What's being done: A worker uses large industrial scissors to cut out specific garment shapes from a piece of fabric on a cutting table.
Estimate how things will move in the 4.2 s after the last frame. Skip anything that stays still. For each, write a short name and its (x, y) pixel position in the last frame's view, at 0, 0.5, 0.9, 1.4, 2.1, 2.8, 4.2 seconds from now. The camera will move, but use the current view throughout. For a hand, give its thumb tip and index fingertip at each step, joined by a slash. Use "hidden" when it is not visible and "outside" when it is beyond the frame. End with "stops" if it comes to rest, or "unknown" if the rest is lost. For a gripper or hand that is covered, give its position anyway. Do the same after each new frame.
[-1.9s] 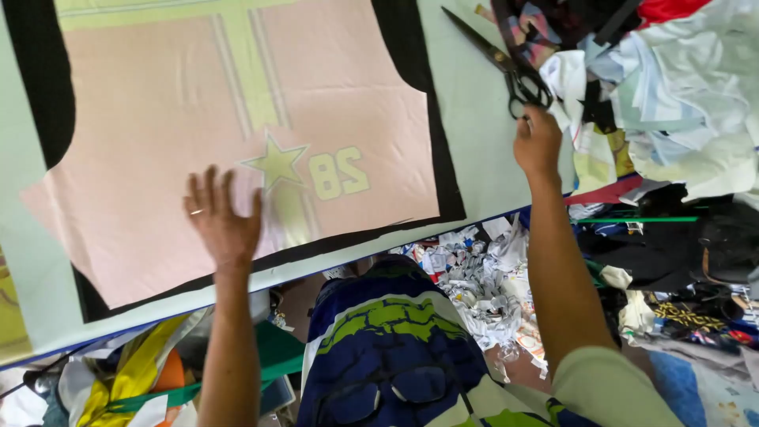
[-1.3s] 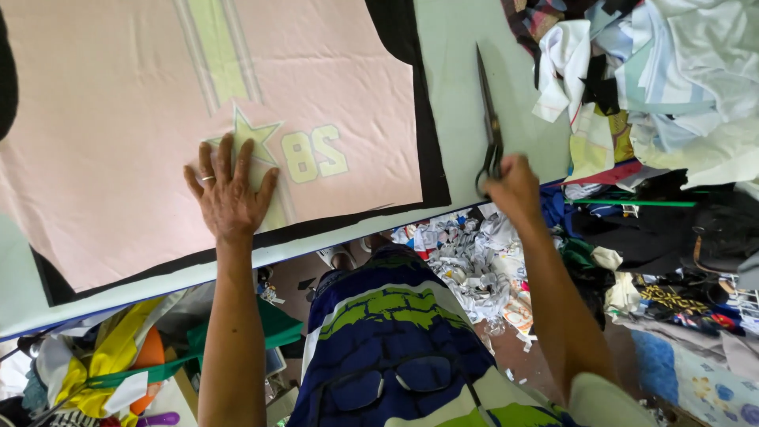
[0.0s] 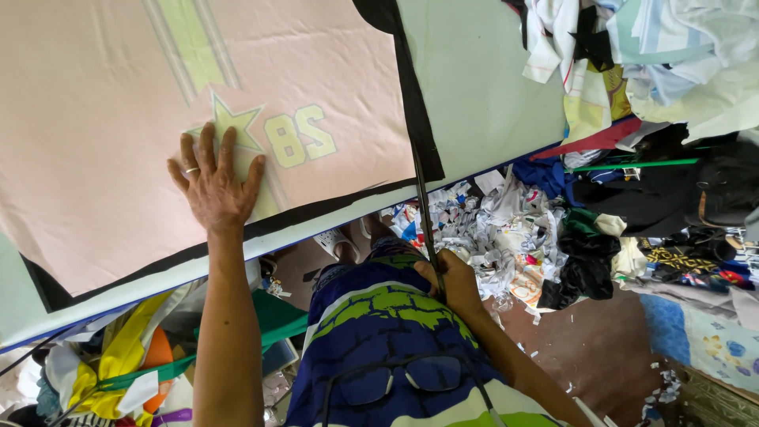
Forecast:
large black scissors: (428, 231) (423, 200) (415, 165) (412, 142) (419, 119) (456, 56) (406, 65)
right hand: (415, 264)/(432, 275) (407, 230)/(423, 241) (394, 193)/(413, 209) (397, 165)/(413, 184) (407, 143)/(427, 163) (483, 83)/(497, 84) (406, 99)/(430, 109)

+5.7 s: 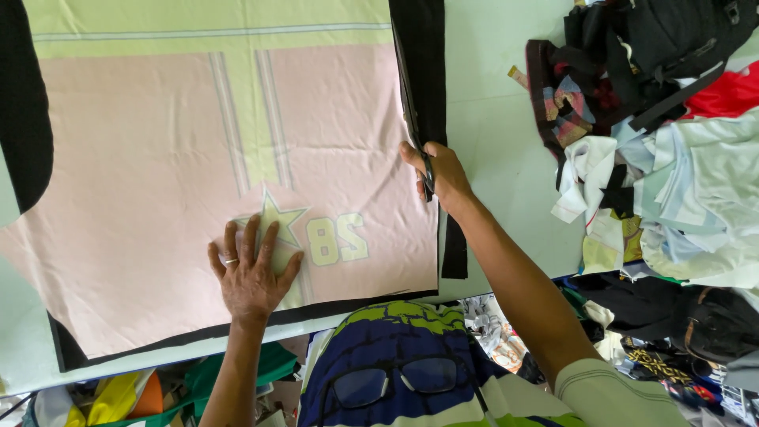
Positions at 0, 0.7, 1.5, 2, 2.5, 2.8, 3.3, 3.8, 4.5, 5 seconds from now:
large black scissors: (414, 128) (410, 114) (472, 192) (501, 197) (469, 206) (469, 204) (527, 266) (494, 277) (486, 279) (464, 286)
long curved black fabric strip: (436, 130) (436, 130) (440, 149) (467, 123) (479, 109) stops
narrow black fabric strip: hidden hidden hidden hidden hidden hidden hidden (310, 325) (325, 322) (319, 323)
left hand: (299, 256)/(276, 224) (300, 256)/(275, 225) (301, 256)/(278, 225) (301, 257)/(277, 226) (298, 257)/(275, 226) (306, 272)/(276, 248) (424, 319)/(418, 312) (437, 314)/(441, 302) (438, 307)/(442, 303) (442, 309)/(444, 305)
right hand: (400, 145)/(417, 166) (400, 129)/(415, 151) (485, 211)/(497, 236) (500, 229)/(519, 241) (468, 236)/(481, 249) (477, 237)/(486, 246) (553, 296)/(567, 296) (537, 299)/(546, 283) (525, 309)/(526, 279) (500, 314)/(506, 290)

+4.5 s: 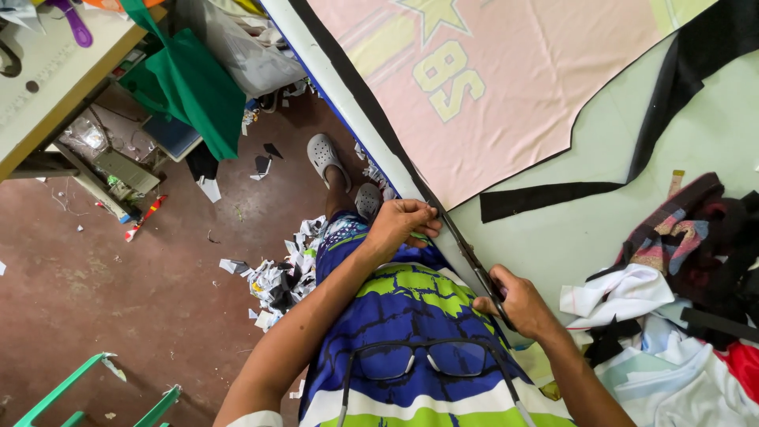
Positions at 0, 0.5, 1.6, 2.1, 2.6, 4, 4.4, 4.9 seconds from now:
large black scissors: (470, 256) (456, 236) (441, 212) (423, 186) (405, 147) (355, 65) (335, 30) (310, 1)
narrow black fabric strip: (362, 101) (359, 94) (361, 93) (355, 88) (349, 82) (330, 48) (326, 41) (305, 21)
left hand: (436, 211)/(438, 216) (435, 216)/(436, 220) (432, 222)/(432, 224) (428, 223)/(431, 224) (427, 226)/(426, 225) (331, 122)/(351, 84) (332, 116)/(351, 85) (298, 63)/(304, 19)
right hand: (468, 305)/(491, 294) (454, 281)/(472, 280) (442, 244)/(460, 252) (423, 215)/(442, 223) (404, 179)/(428, 191) (348, 98)/(378, 111) (331, 60)/(362, 76) (309, 31)/(341, 47)

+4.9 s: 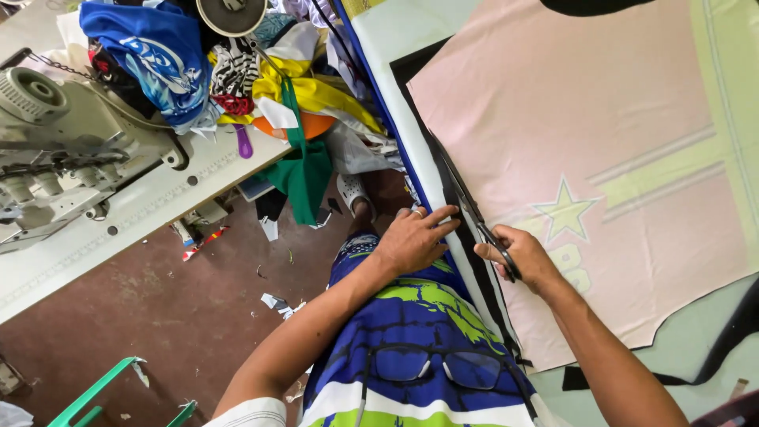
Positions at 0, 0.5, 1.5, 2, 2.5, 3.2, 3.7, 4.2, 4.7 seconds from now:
large black scissors: (474, 216) (462, 191) (450, 163) (437, 154) (397, 179) (378, 106) (389, 87) (390, 74) (420, 147)
narrow black fabric strip: (460, 219) (459, 218) (463, 223) (460, 233) (359, 95) (396, 74) (406, 65) (404, 66) (400, 112)
left hand: (444, 246)/(460, 219) (443, 239)/(459, 219) (444, 240)/(456, 222) (449, 226)/(449, 227) (362, 59)/(362, 58) (394, 53)/(409, 64) (393, 54)/(406, 64) (392, 55)/(404, 64) (384, 125)/(389, 128)
right hand: (472, 245)/(490, 255) (459, 218)/(479, 230) (452, 183)/(464, 205) (434, 178)/(452, 194) (377, 207)/(385, 226) (343, 104)/(342, 135) (360, 93)/(351, 124) (366, 78)/(355, 108) (387, 164)/(365, 185)

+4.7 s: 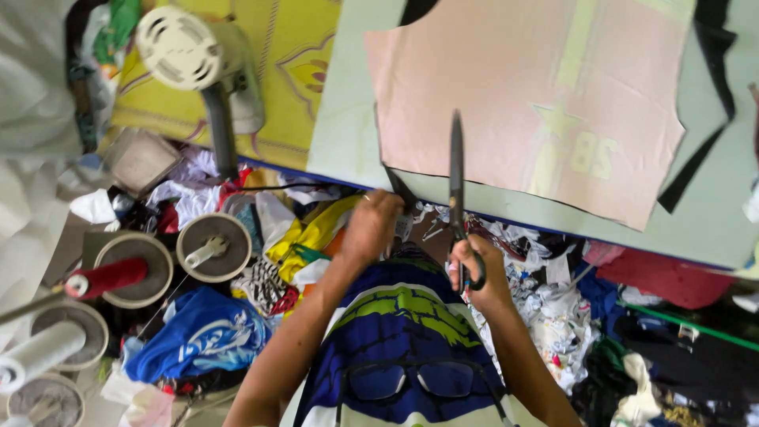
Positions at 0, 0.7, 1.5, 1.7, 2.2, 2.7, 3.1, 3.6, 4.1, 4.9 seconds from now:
large black scissors: (458, 204) (649, 216) (669, 137) (691, 126) outside (649, 140) (560, 151) (525, 154) (483, 118) (476, 101)
pink printed fabric panel with number 28: (540, 83) (540, 83) (566, 66) (589, 57) (657, 58) (697, 48) (673, 65) (612, 108) (605, 112) (605, 112)
black fabric sheet: (417, 9) (417, 9) outside outside (500, 5) outside (510, 5) stops
long curved black fabric strip: (726, 101) (726, 101) (726, 101) (741, 88) outside outside stops
left hand: (399, 208)/(403, 207) (471, 197)/(476, 189) (438, 136)/(448, 121) (479, 132)/(486, 118) (562, 151)/(561, 144) (523, 90)/(528, 74) (508, 96)/(528, 76) (480, 98)/(490, 99) (485, 75)/(505, 71) (482, 74)/(507, 64)
right hand: (456, 239)/(452, 263) (605, 228)/(605, 247) (630, 163)/(651, 175) (654, 150)/(674, 163) (737, 115)/(757, 117) (621, 171)/(629, 180) (537, 186)/(543, 199) (502, 180)/(501, 197) (471, 126)/(453, 159) (459, 100)/(436, 131)

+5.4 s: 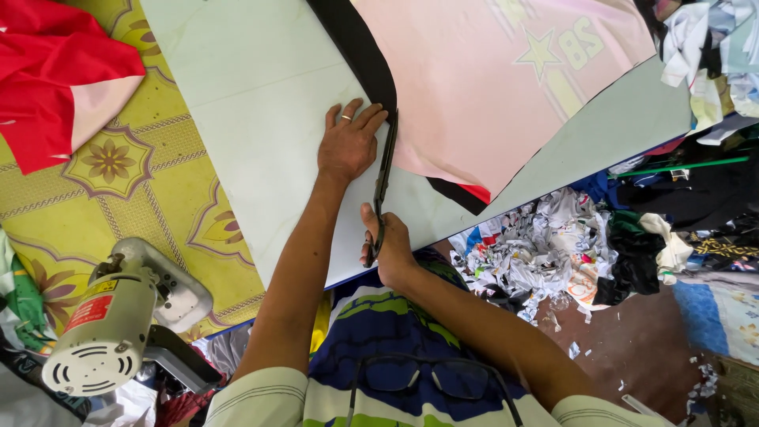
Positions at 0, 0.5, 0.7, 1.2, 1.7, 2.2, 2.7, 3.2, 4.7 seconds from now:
large black scissors: (382, 187) (401, 173) (411, 156) (421, 131) (418, 97) (410, 77) (397, 56) (391, 41) (510, 153)
left hand: (368, 132)/(383, 115) (368, 131)/(384, 117) (370, 132)/(385, 117) (369, 129)/(384, 116) (368, 127)/(383, 111) (368, 126)/(383, 111) (368, 124)/(382, 111) (369, 124)/(382, 110) (386, 156)/(381, 146)
right hand: (363, 200)/(369, 228) (383, 191)/(395, 218) (395, 175)/(409, 203) (419, 150)/(430, 175) (422, 119)/(436, 142) (411, 97)/(428, 115) (400, 80)/(418, 97) (393, 60)/(411, 81) (515, 184)/(518, 202)

